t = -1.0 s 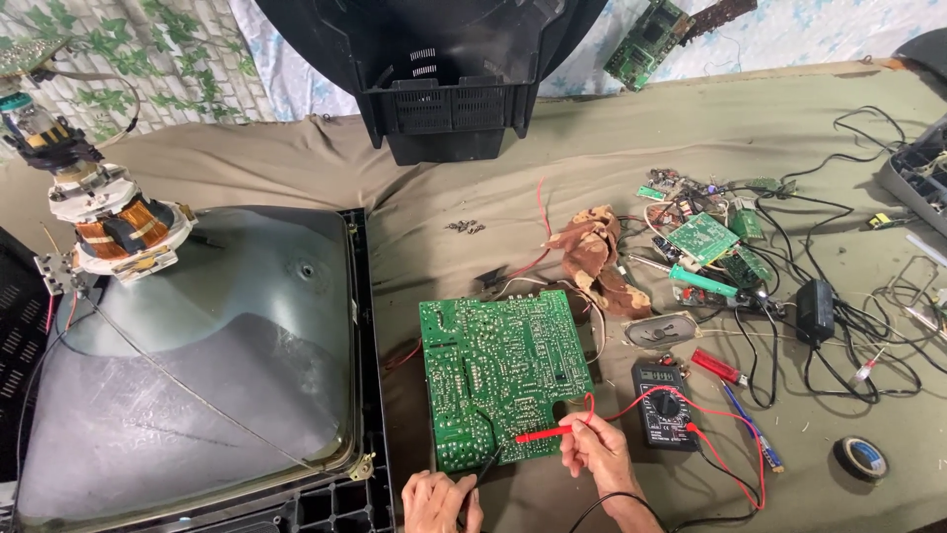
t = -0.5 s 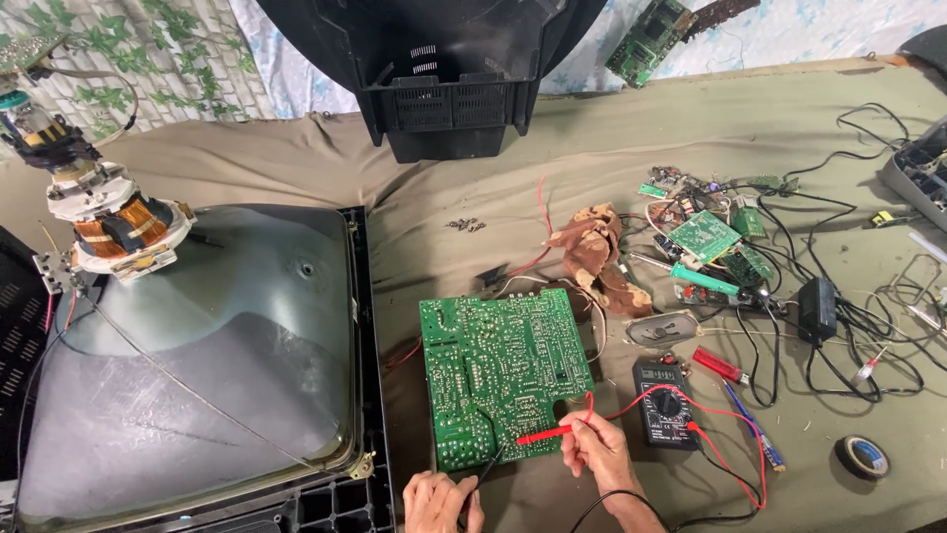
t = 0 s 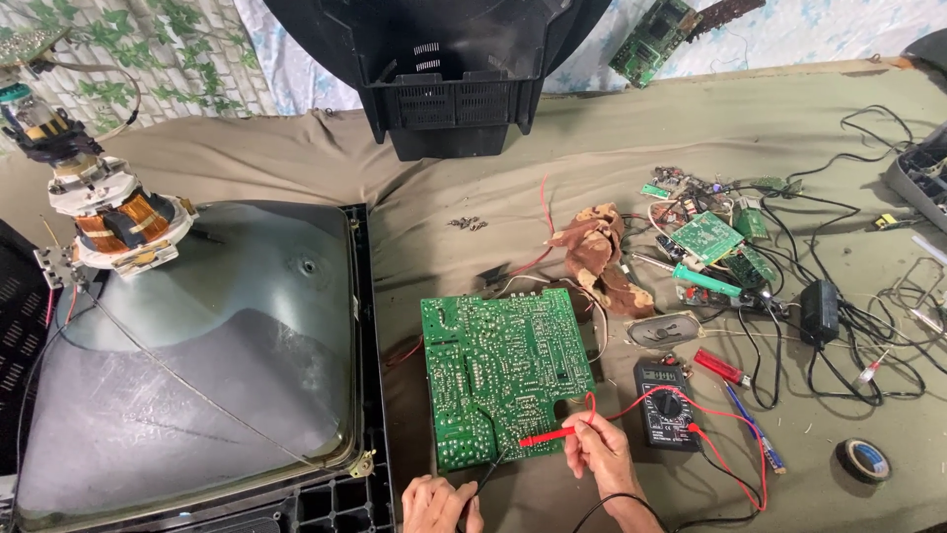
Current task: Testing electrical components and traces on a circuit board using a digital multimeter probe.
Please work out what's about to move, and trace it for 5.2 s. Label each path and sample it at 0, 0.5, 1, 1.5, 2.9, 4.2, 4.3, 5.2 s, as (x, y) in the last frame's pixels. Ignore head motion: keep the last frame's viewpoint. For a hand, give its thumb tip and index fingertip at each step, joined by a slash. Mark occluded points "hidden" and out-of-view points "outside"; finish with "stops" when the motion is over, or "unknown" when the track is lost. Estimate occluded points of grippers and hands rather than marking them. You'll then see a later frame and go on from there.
red multimeter probe: (553, 435) (553, 436) (551, 436) (552, 438) (515, 454) (502, 449) stops
black multimeter probe: (484, 480) (484, 479) (484, 479) (483, 480) (450, 493) (440, 486) stops
left hand: (471, 495)/(476, 485) (471, 493)/(474, 486) (470, 494)/(474, 486) (468, 494)/(474, 486) (447, 513)/(443, 493) (434, 509)/(434, 489) stops
right hand: (577, 425)/(564, 429) (577, 426)/(564, 430) (575, 427)/(563, 431) (575, 428)/(562, 433) (542, 462)/(528, 450) (528, 458)/(513, 446) stops

